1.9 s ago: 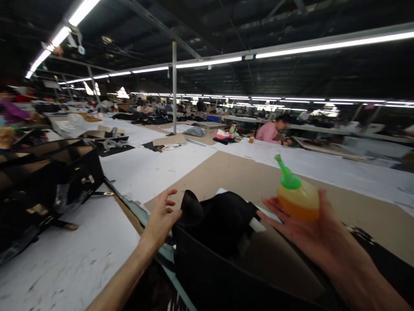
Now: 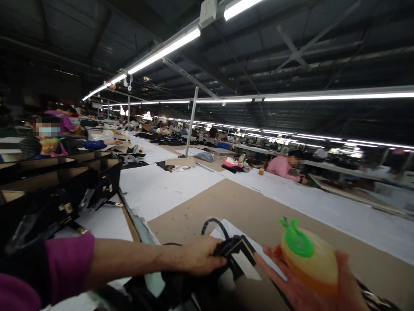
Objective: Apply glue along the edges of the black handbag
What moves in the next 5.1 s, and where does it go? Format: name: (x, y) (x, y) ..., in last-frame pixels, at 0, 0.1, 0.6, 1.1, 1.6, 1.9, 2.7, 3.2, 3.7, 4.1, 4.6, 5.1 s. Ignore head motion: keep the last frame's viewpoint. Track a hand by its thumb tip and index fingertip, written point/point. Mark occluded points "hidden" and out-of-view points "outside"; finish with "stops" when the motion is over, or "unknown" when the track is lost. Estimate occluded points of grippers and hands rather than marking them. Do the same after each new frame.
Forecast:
black handbag with tan lining: (217, 281) (218, 280) (195, 272) (201, 249) (204, 249) (205, 251) (204, 253) (206, 253) (207, 256) (207, 260) (194, 275) (184, 280)
yellow glue bottle with green nozzle: hidden (324, 260) (320, 269) (311, 251) (301, 236) (297, 232) (302, 247) (301, 270) (294, 298) outside outside (266, 288)
left hand: (226, 261)/(227, 266) (225, 248)/(223, 253) (217, 225)/(214, 224) (224, 220)/(225, 221) (223, 219)/(226, 220) (223, 220)/(226, 220) (225, 224)/(227, 224) (226, 225)/(229, 227) (228, 228)/(230, 229) (230, 233)/(231, 233) (224, 232)/(225, 237) (205, 243)/(210, 246)

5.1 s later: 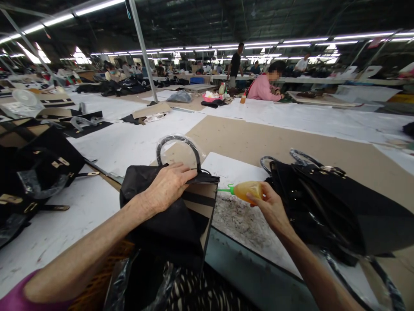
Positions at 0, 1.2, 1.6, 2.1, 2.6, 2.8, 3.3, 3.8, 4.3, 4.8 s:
yellow glue bottle with green nozzle: (247, 192) (245, 206) (243, 214) (242, 230) (241, 246) (243, 249) (248, 246) (247, 256) (248, 255) (253, 201)
left hand: (187, 180)/(193, 181) (188, 187)/(195, 184) (188, 187)/(195, 185) (191, 185)/(196, 183) (193, 185)/(195, 183) (193, 185)/(196, 183) (193, 185)/(196, 182) (194, 184)/(197, 181) (195, 183)/(197, 181) (191, 182)/(196, 178)
right hand: (249, 192)/(252, 187) (248, 207)/(248, 202) (246, 214)/(246, 209) (243, 231)/(244, 225) (242, 246)/(240, 240) (246, 246)/(242, 242) (249, 242)/(247, 240) (249, 251)/(245, 249) (250, 255)/(251, 245) (249, 207)/(257, 193)

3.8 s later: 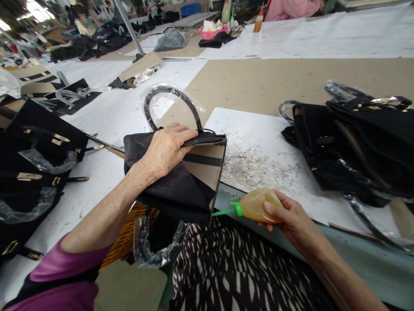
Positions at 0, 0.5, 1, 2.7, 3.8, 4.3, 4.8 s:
black handbag with tan lining: (176, 173) (176, 175) (176, 175) (205, 145) (222, 144) (227, 147) (226, 146)
yellow glue bottle with green nozzle: (259, 206) (260, 206) (268, 153) (409, 140) outside (345, 30) (343, 26)
left hand: (194, 142)/(198, 139) (195, 141)/(198, 138) (190, 141)/(196, 136) (285, 205)/(265, 202) (202, 119)/(200, 103) (205, 90)/(192, 100) unknown
right hand: (262, 203)/(257, 201) (262, 207)/(263, 197) (263, 160)/(275, 143) (410, 156)/(384, 140) outside (374, 18)/(328, 15) outside/(329, 16)

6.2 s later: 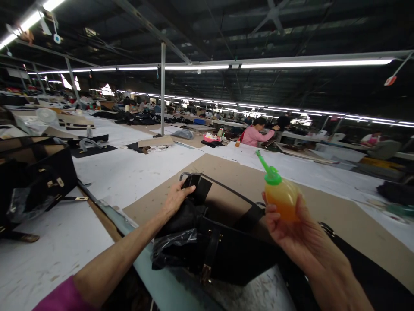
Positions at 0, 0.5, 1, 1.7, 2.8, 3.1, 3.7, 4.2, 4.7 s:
black handbag with tan lining: (220, 235) (204, 226) (201, 224) (189, 241) (185, 247) (186, 249) (185, 249) (186, 245) (184, 222)
yellow glue bottle with green nozzle: (282, 198) (319, 237) (348, 232) (297, 220) (283, 232) (279, 249) (271, 274) (264, 297) (271, 291)
left hand: (196, 187)/(197, 184) (222, 172)/(219, 174) (230, 179)/(235, 179) (218, 200)/(221, 201) (215, 205)/(217, 205) (214, 205)/(216, 206) (214, 207)/(215, 207) (213, 209)/(217, 208) (212, 191)/(216, 190)
right hand: (294, 200)/(273, 188) (326, 240)/(315, 229) (345, 241)/(341, 218) (300, 226)/(307, 209) (286, 237)/(290, 222) (281, 252)/(284, 236) (274, 279)/(276, 260) (266, 306)/(266, 285) (276, 288)/(272, 274)

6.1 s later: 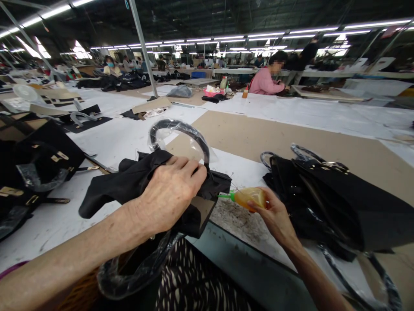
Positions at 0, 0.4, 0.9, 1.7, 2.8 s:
black handbag with tan lining: (173, 199) (170, 210) (169, 214) stops
yellow glue bottle with green nozzle: (250, 199) (249, 202) (249, 205) (247, 226) (248, 242)
left hand: (188, 182)/(200, 175) (189, 194)/(200, 185) (189, 197)/(199, 187) stops
right hand: (249, 200)/(252, 192) (250, 200)/(251, 197) (251, 202)/(249, 200) (250, 225)/(245, 220) (252, 239)/(247, 236)

